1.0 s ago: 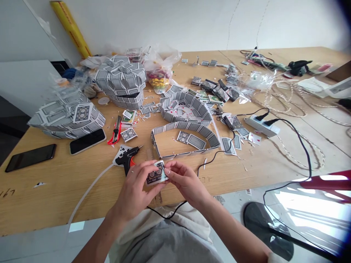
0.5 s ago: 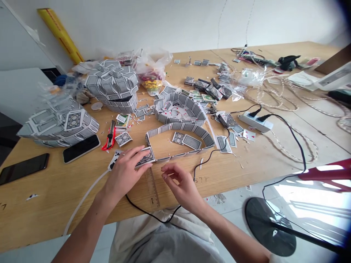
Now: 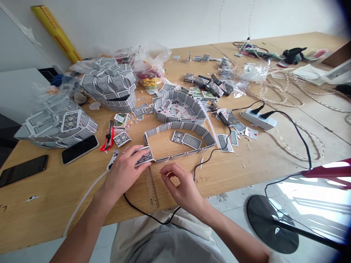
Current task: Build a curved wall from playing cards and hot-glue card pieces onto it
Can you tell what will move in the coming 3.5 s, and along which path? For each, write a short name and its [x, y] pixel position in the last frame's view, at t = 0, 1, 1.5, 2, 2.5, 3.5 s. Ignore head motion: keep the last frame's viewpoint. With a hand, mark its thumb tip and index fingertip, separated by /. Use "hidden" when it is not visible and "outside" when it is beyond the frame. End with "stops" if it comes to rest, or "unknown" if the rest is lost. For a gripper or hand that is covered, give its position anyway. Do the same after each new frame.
small patterned playing card piece: [143, 156] [146, 156] [151, 146] [158, 138] [160, 130] hidden
curved playing card wall: [179, 137] [179, 137] [180, 134] [180, 127] [177, 113] [184, 155]
left hand: [148, 161]/[150, 151] [149, 161]/[151, 152] [144, 152]/[148, 145] [157, 144]/[152, 148] [158, 132]/[156, 128] [168, 180]/[173, 184]
right hand: [165, 175]/[161, 175] [154, 163]/[151, 161] [160, 152]/[153, 144] [165, 145]/[160, 137] [170, 139]/[176, 133] [186, 147]/[187, 151]

